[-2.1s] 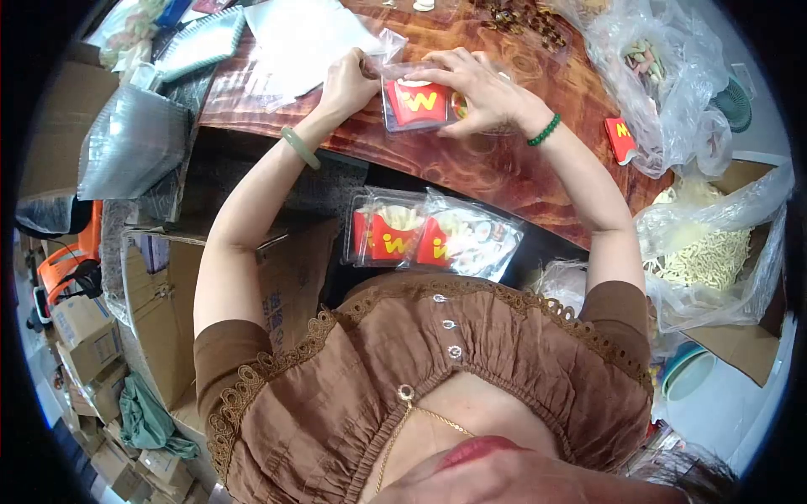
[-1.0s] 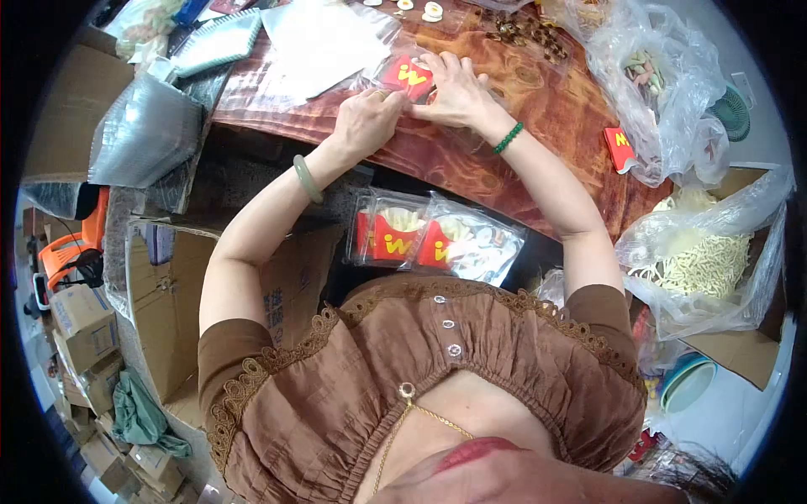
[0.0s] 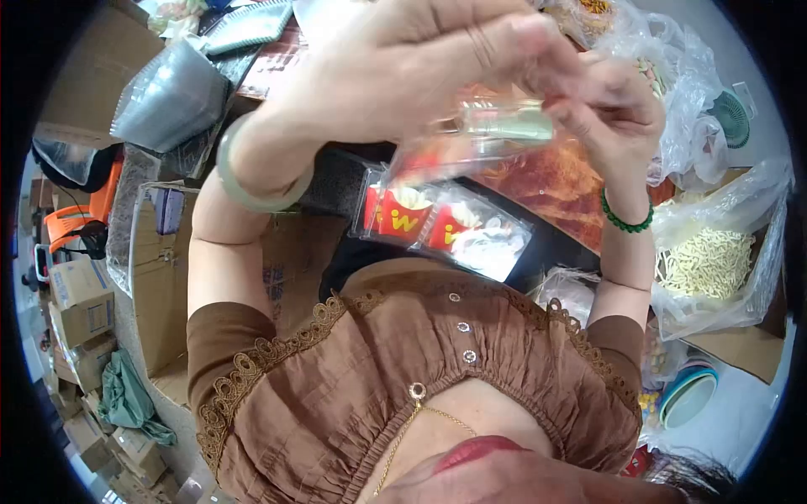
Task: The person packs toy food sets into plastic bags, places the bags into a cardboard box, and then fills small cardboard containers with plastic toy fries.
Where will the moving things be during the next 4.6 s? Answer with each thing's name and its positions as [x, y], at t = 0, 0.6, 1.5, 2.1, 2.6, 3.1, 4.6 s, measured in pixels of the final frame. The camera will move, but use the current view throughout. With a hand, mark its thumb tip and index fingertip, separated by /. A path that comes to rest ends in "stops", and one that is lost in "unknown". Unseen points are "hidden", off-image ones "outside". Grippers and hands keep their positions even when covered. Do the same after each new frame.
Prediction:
clear tray of toy food: [473, 132] [417, 213] [433, 220] [442, 216] [447, 215] [442, 224] [412, 236]
clear plastic packaging bag: [473, 129] [419, 202] [434, 209] [444, 207] [450, 204] [442, 224] [412, 236]
stack of bagged toy food sets: [439, 224] [471, 245] [390, 232] [390, 232] [390, 232] [390, 232] [406, 247]
left hand: [533, 54]/[555, 71] [391, 134]/[401, 132] [421, 142]/[434, 139] [424, 159]/[427, 139] [424, 158]/[426, 135] [391, 167]/[398, 141] [398, 241]/[366, 188]
right hand: [543, 111]/[565, 96] [505, 245]/[528, 231] [433, 131]/[429, 125] [484, 161]/[472, 162] [498, 150]/[489, 150] [489, 188]/[495, 194] [439, 251]/[460, 207]

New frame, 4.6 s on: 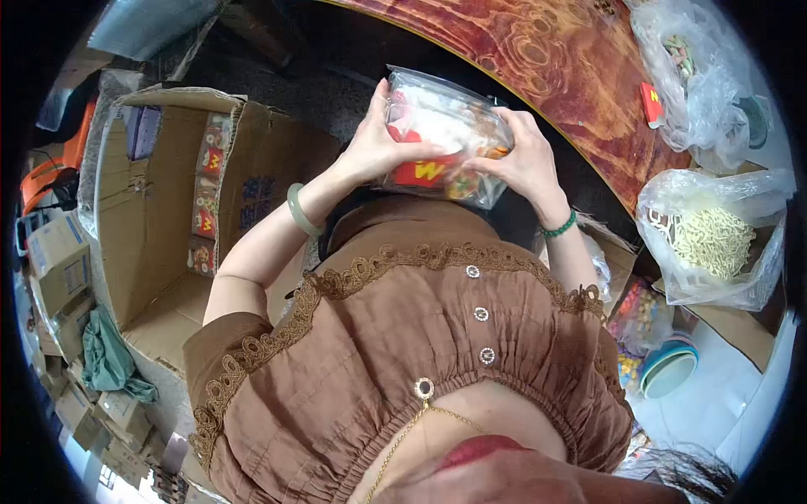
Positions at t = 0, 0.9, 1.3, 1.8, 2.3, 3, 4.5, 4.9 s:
clear tray of toy food: [444, 141] [442, 130] [434, 118] [410, 109] [147, 134] [278, 166] [221, 164] [221, 164]
clear plastic packaging bag: [444, 141] [442, 130] [434, 118] [410, 109] [147, 134] [278, 166] [221, 164] [221, 164]
stack of bagged toy food sets: [444, 149] [409, 130] [399, 114] [355, 109] [136, 159] [278, 169] [223, 166] [223, 166]
left hand: [429, 144]/[389, 84] [403, 141]/[349, 101] [388, 149]/[333, 110] [320, 123]/[307, 110] [108, 191]/[131, 161] [262, 184]/[270, 192] [132, 4]/[101, 48] unknown
right hand: [476, 163]/[503, 118] [437, 146]/[437, 91] [424, 140]/[412, 100] [336, 91]/[333, 73] outside/[160, 19] outside/[314, 8] unknown

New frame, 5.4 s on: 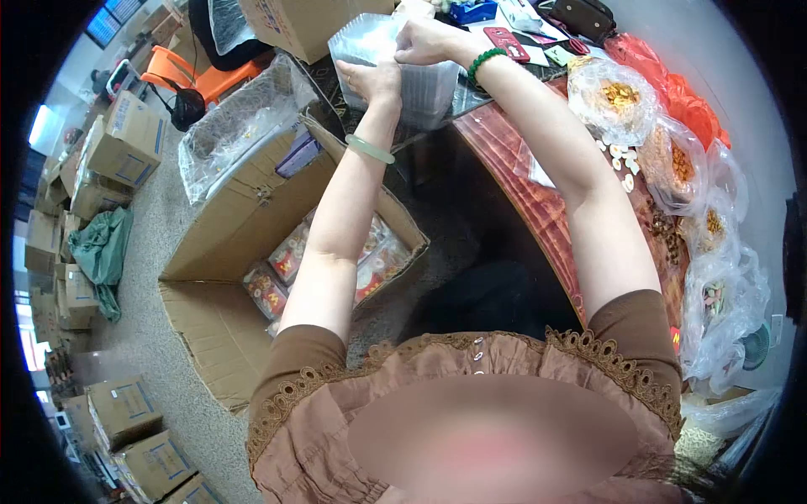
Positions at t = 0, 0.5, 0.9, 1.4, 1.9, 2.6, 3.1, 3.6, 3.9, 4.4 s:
small stack of empty clear trays: [368, 40] [361, 38] [365, 16] outside [523, 73] [632, 205] [655, 234] [594, 245] [618, 231] [659, 276]
empty clear plastic tray: hidden hidden hidden hidden hidden hidden hidden [605, 227] [629, 238] [629, 238]
left hand: [391, 53]/[334, 59] [384, 52]/[325, 63] [377, 53]/[322, 61] [389, 19]/[326, 32] [515, 77]/[517, 56] [636, 204]/[637, 191] [659, 251]/[651, 217] [594, 243]/[601, 215] [624, 233]/[626, 216] [657, 295]/[658, 253]
right hand: [398, 57]/[406, 54] [394, 46]/[402, 46] [403, 25]/[407, 24] [418, 21]/[417, 15] [586, 160]/[599, 147] [633, 225]/[630, 218] [650, 270]/[651, 261] [633, 214]/[630, 219] [636, 247]/[633, 242] [652, 308]/[654, 300]

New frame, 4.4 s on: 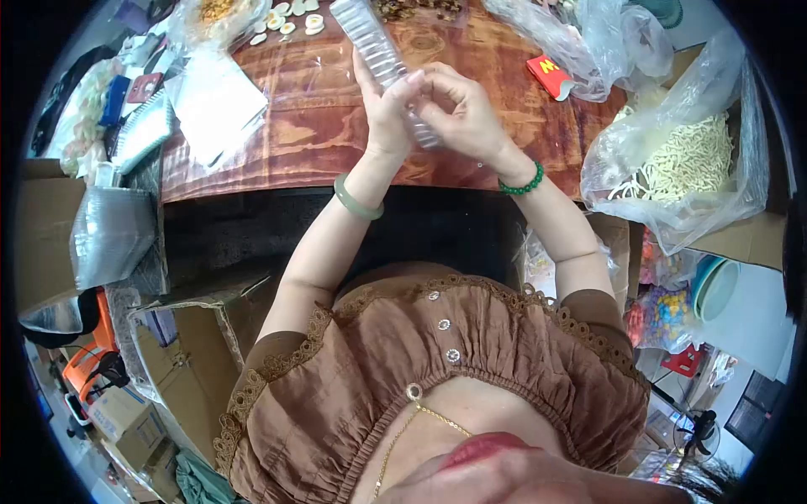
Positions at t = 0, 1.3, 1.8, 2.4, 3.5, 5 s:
small stack of empty clear trays: [382, 66] [349, 89] [259, 243] [320, 146] [330, 107] [309, 86]
empty clear plastic tray: hidden hidden [383, 139] [453, 140] stops
red cardboard fry container: [550, 76] [550, 76] [550, 76] [550, 76] [552, 75] [597, 100]
left hand: [406, 82]/[367, 44] [328, 113]/[380, 90] [256, 273]/[226, 216] [299, 158]/[283, 135] [354, 157]/[363, 152] [572, 103]/[599, 64]
right hand: [412, 104]/[407, 92] [375, 138]/[367, 135] [340, 103]/[347, 117] [346, 128]/[330, 84] [536, 104]/[547, 97] [615, 130]/[618, 126]

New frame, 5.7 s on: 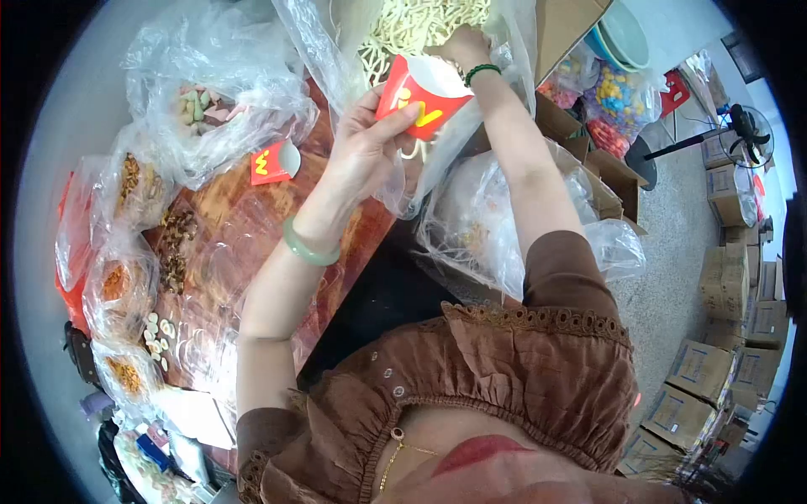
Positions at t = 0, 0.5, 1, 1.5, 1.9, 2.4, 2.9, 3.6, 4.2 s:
red cardboard fry container: [420, 101] [374, 79] [359, 90] [361, 72] [328, 83] [348, 103] [382, 125] [398, 109] [386, 104]
handful of plastic toy fries: hidden hidden hidden hidden hidden [413, 78] [408, 80] [408, 55] [391, 91]
left hand: [405, 105]/[407, 83] [373, 82]/[368, 75] [360, 91]/[355, 87] [351, 70]/[350, 62] [322, 80]/[321, 77] [340, 103]/[344, 101] [376, 127]/[379, 122] [400, 108]/[399, 106] [389, 102]/[380, 92]
right hand: [431, 48]/[459, 34] outside outside [416, 59]/[401, 48] [405, 83]/[399, 57] [417, 95]/[422, 69] [409, 89]/[414, 69] [410, 67]/[402, 51] [392, 88]/[383, 89]

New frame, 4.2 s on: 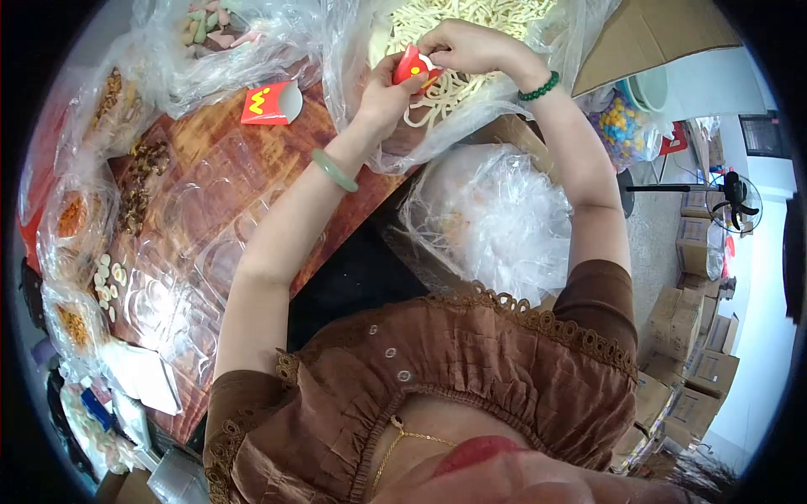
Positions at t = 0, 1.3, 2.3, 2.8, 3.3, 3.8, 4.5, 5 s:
red cardboard fry container: [416, 71] [422, 79] [420, 80] [248, 134] [169, 225] [183, 203] stops
red cardboard fry container: [270, 105] [270, 105] [270, 105] [270, 105] [270, 105] [261, 104] [293, 95] [311, 93]
handful of plastic toy fries: [427, 59] [432, 59] [428, 60] [242, 100] [157, 208] hidden hidden hidden
left hand: [422, 70]/[412, 57] [424, 84]/[424, 64] [424, 79]/[420, 64] [263, 124]/[256, 104] [181, 229]/[143, 211] [204, 203]/[159, 182] [285, 119]/[289, 68] [310, 126]/[300, 73]
right hand: [430, 56]/[419, 55] [444, 27]/[440, 26] [443, 60]/[435, 51] [260, 114]/[256, 103] [169, 211]/[170, 203] [233, 136]/[241, 121] [295, 118]/[296, 114] [307, 108]/[314, 109]

